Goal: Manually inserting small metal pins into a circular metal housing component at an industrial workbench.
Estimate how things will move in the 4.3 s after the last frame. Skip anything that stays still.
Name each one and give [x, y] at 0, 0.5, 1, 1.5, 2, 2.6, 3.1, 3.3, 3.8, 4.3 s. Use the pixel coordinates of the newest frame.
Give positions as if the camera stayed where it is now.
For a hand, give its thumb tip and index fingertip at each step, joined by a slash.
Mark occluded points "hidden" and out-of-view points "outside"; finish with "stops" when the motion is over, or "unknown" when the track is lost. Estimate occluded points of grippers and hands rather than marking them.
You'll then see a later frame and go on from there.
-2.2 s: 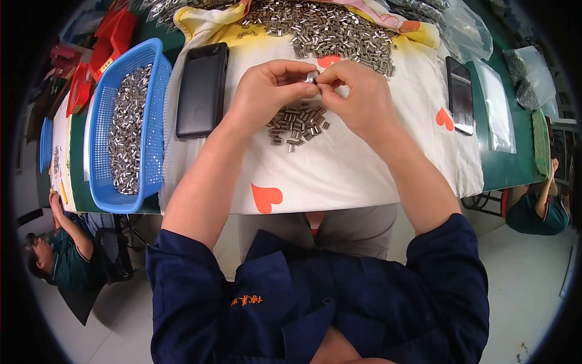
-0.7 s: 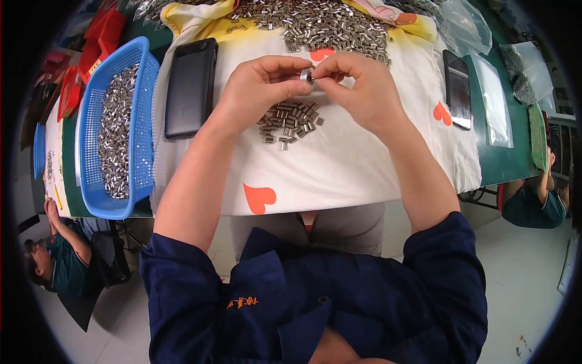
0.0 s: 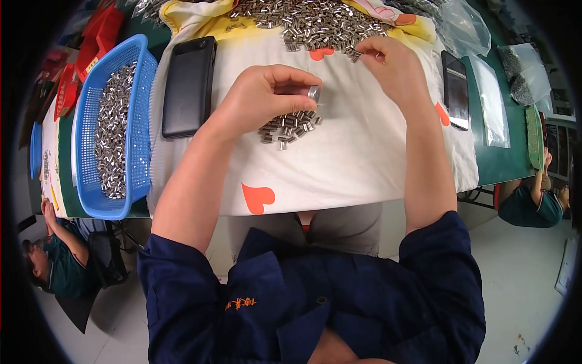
round silver metal ring housing: [314, 93] [312, 85] [308, 77] [309, 84] [315, 89] [307, 75] [308, 76] [314, 83] [320, 95] [309, 75]
small metal pin: hidden hidden hidden hidden [340, 50] [316, 75] [313, 78] hidden hidden hidden
small metal pin: hidden hidden hidden hidden hidden hidden hidden hidden [330, 54] [315, 75]
left hand: [311, 103]/[316, 85] [308, 95]/[312, 77] [306, 85]/[309, 68] [308, 93]/[310, 75] [309, 100]/[315, 82] [304, 81]/[306, 63] [305, 83]/[308, 67] [314, 93]/[316, 75] [313, 109]/[321, 89] [304, 79]/[307, 62]
right hand: [363, 55]/[360, 47] [359, 62]/[357, 59] [325, 82]/[321, 77] [325, 83]/[324, 76] [347, 56]/[346, 52] [327, 75]/[324, 72] [323, 81]/[323, 72] [335, 68]/[331, 62] [340, 59]/[338, 55] [328, 78]/[324, 72]

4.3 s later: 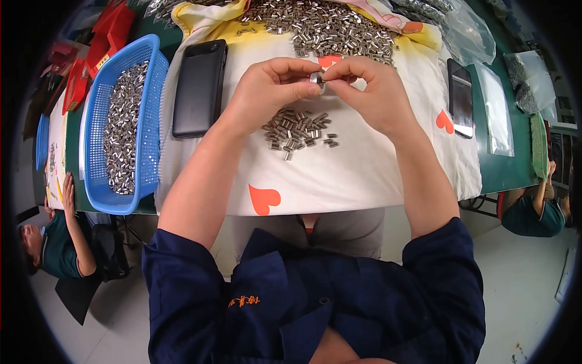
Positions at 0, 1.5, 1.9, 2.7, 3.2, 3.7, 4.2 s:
round silver metal ring housing: [317, 80] [313, 85] [312, 87] [314, 93] [323, 99] [323, 90] [318, 83]
small metal pin: hidden hidden hidden hidden hidden [348, 69] [324, 84]
left hand: [312, 85]/[316, 68] [313, 93]/[316, 75] [310, 93]/[313, 76] [312, 100]/[315, 85] [317, 107]/[322, 91] [324, 103]/[327, 85] [316, 90]/[319, 73]
right hand: [335, 84]/[332, 78] [331, 91]/[330, 86] [331, 90]/[330, 86] [327, 95]/[328, 93] [371, 56]/[369, 52] [358, 74]/[358, 72] [333, 89]/[333, 84]

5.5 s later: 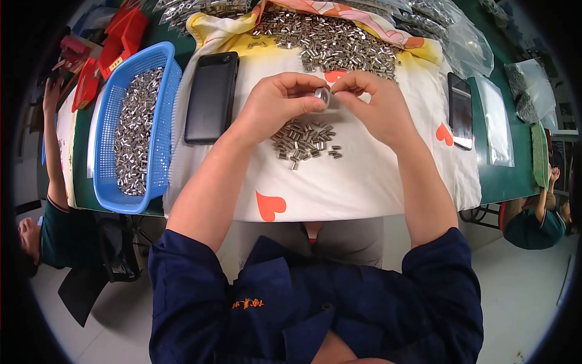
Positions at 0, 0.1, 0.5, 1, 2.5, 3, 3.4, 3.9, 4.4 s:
round silver metal ring housing: [323, 96] [323, 96] [321, 96] [328, 110] [324, 105] [325, 108] [322, 95] [323, 99] [323, 103]
left hand: [319, 105]/[322, 87] [319, 103]/[322, 86] [321, 104]/[323, 89] [326, 119]/[329, 105] [321, 111]/[325, 97] [322, 114]/[326, 100] [320, 102]/[322, 88] [320, 105]/[323, 90] [321, 110]/[325, 95]
right hand: [342, 94]/[341, 91] [339, 98]/[337, 94] [335, 102]/[335, 97] [357, 80]/[357, 72] [380, 86]/[381, 78] [371, 81]/[372, 78] [343, 97]/[336, 91] [334, 104]/[331, 94] [337, 103]/[338, 94]

